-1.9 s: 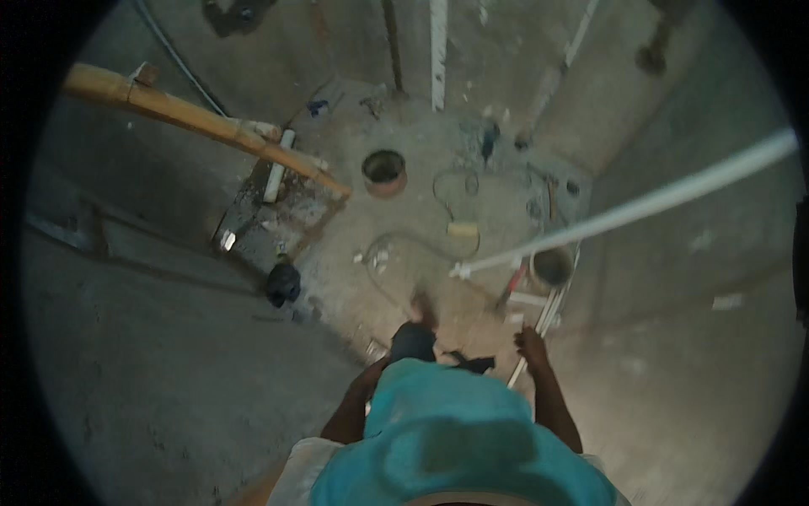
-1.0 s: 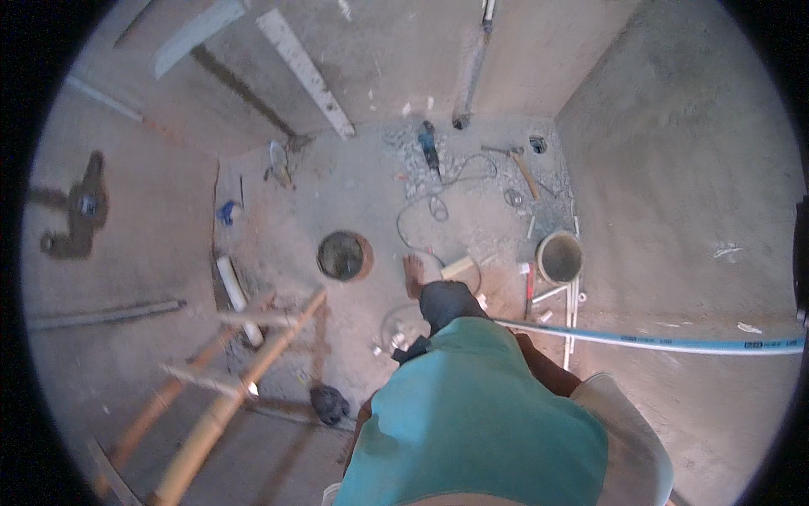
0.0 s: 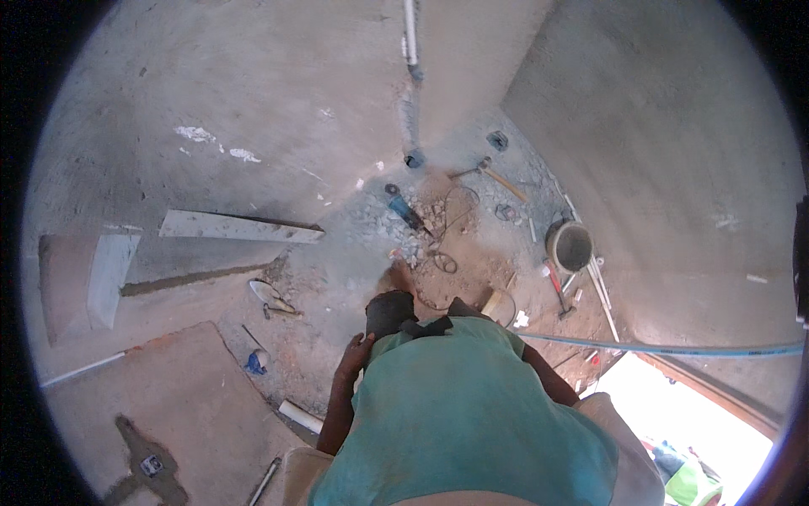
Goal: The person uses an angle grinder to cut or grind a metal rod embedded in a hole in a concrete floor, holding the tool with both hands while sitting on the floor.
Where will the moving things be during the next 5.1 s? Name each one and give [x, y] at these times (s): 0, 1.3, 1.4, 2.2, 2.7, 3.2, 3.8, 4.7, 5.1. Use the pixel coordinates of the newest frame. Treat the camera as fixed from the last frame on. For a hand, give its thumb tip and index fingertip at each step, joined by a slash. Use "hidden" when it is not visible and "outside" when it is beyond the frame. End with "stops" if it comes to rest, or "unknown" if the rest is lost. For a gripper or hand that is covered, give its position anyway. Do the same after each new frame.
wooden-handled hammer: [501, 181] [501, 181] [501, 181] [490, 185] [482, 168] [464, 177] [501, 223] hidden hidden
left hand: [374, 335]/[366, 338] [314, 23]/outside [327, 40]/[317, 8] [347, 85]/[335, 53] [331, 99]/[314, 67] [320, 93]/[301, 59] [255, 70]/[233, 41] [406, 382]/[409, 391] [418, 360]/[422, 362]
right hand: [504, 325]/[505, 338] [519, 227]/[524, 235] [511, 220]/[518, 227] [497, 205]/[508, 199] [475, 188]/[483, 193] [463, 200]/[470, 200] [494, 249]/[498, 252] [473, 249]/[475, 253] [412, 242]/[417, 241]

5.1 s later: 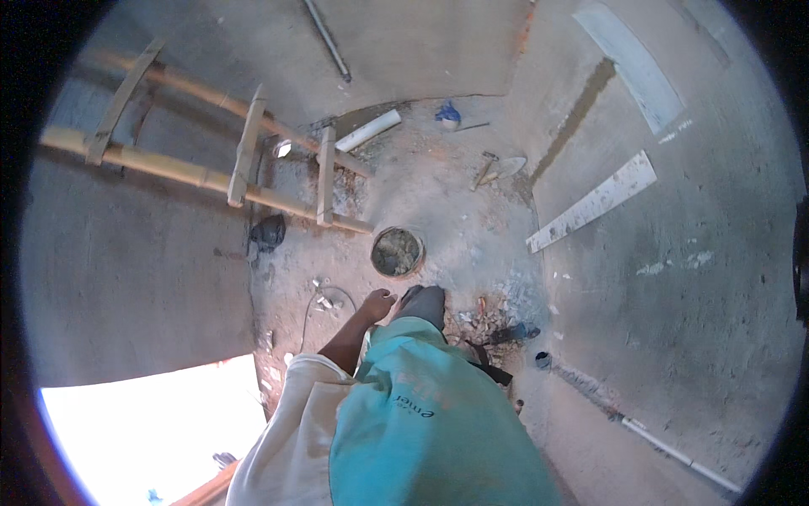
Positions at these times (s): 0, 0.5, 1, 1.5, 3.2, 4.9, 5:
left hand: [392, 295]/[385, 294] [388, 278]/[386, 284] [380, 200]/[381, 203] [405, 241]/[408, 248] [239, 191]/[232, 200] unknown
right hand: [498, 345]/[495, 347] [501, 311]/[501, 316] [502, 219]/[506, 225] [499, 164]/[506, 167] [374, 105]/[384, 100] [342, 135]/[343, 129] [346, 134]/[345, 131]

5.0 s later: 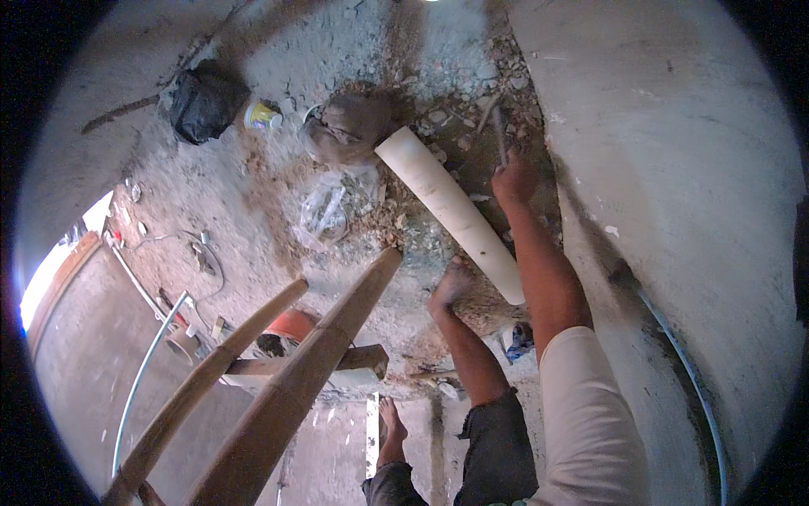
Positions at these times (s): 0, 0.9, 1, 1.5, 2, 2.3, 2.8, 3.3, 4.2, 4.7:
orange bucket of mortar: [286, 331] [286, 331] [286, 331] [286, 331] [286, 331] [286, 331] [286, 331] [286, 331] [299, 327] [307, 318]
flat steel chisel: [501, 137] outside outside outside outside outside [272, 473] [304, 462] [364, 467] [368, 474]
right hand: [499, 168]/[511, 156] outside outside outside outside outside [323, 497]/[326, 483] [325, 465]/[331, 455] [344, 365]/[341, 355] [346, 360]/[342, 350]

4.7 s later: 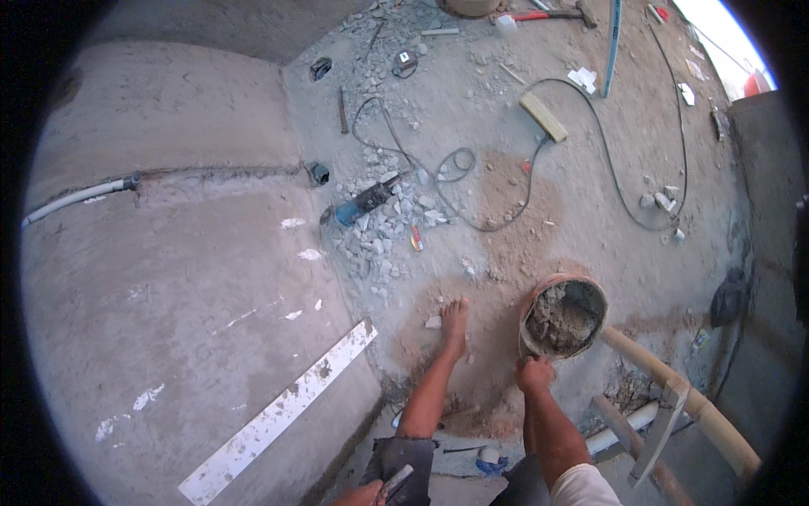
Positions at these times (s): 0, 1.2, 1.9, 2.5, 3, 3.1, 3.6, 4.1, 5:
orange bucket of mortar: [562, 316] [602, 237] [617, 219] stops
flat steel chisel: [394, 482] [480, 215] hidden hidden [322, 177] [352, 157] [534, 231] [491, 210] [538, 243]
blue angle grinder: [360, 204] [360, 204] [346, 207] [347, 204] [349, 162] [390, 146] [570, 228] [535, 239] [619, 232]
left hand: outside/[392, 481] [503, 217]/[495, 219] [369, 210]/[349, 201] [364, 197]/[348, 204] [366, 161]/[354, 164] [402, 157]/[381, 158] [558, 259]/[546, 248] [538, 230]/[536, 215] [567, 276]/[557, 271]
right hand: [515, 368]/[527, 362] [628, 255]/[623, 262] [553, 273]/[567, 251] [559, 277]/[577, 261] [526, 248]/[532, 228] [521, 233]/[524, 213] [558, 237]/[559, 218] [530, 264]/[546, 221] [606, 235]/[603, 220]

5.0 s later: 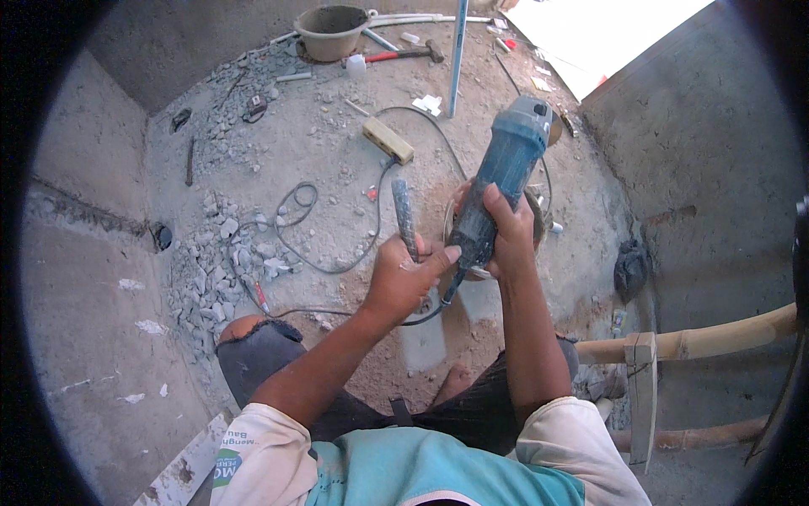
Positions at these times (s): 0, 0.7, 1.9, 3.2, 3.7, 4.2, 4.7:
flat steel chisel: [406, 224] [433, 233] [438, 229] [442, 221] stops
blue angle grinder: [504, 177] [525, 178] [525, 186] [520, 222] [470, 225] [456, 227] [451, 228]
left hand: [454, 256]/[439, 259] [475, 260]/[455, 266] [476, 260]/[454, 262] [443, 222]/[445, 228] stops
right hand: [490, 187]/[480, 186] [503, 187]/[506, 186] [511, 188]/[509, 188] [551, 227]/[503, 223] [508, 223]/[464, 231] [498, 222]/[456, 232] [492, 222]/[453, 233]

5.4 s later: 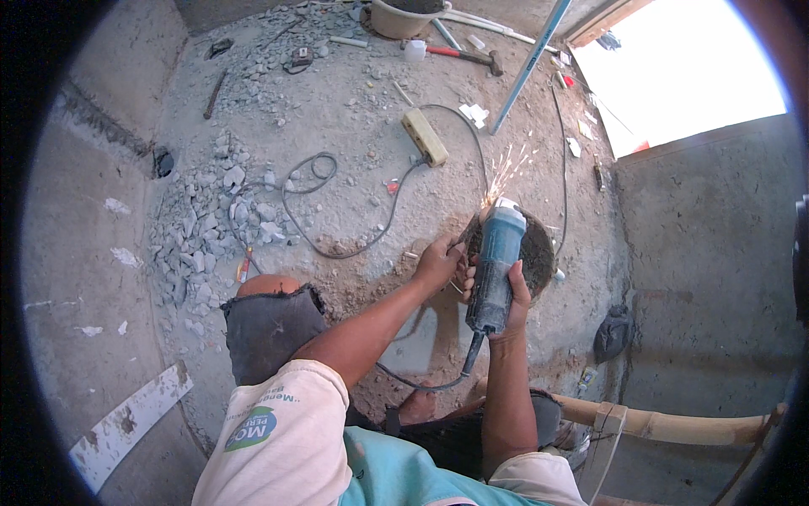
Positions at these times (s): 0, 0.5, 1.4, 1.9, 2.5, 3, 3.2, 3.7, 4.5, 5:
blue angle grinder: [497, 266] [495, 265] [512, 282] [510, 282] [510, 280] [509, 280] [506, 279] stops
right hand: [523, 262]/[479, 259] [520, 262]/[477, 259] [538, 285]/[495, 276] [534, 287]/[493, 277] [531, 285]/[494, 277] [534, 284]/[492, 274] [528, 283]/[489, 274] [528, 282]/[490, 273] [533, 285]/[490, 276] [524, 283]/[487, 276]

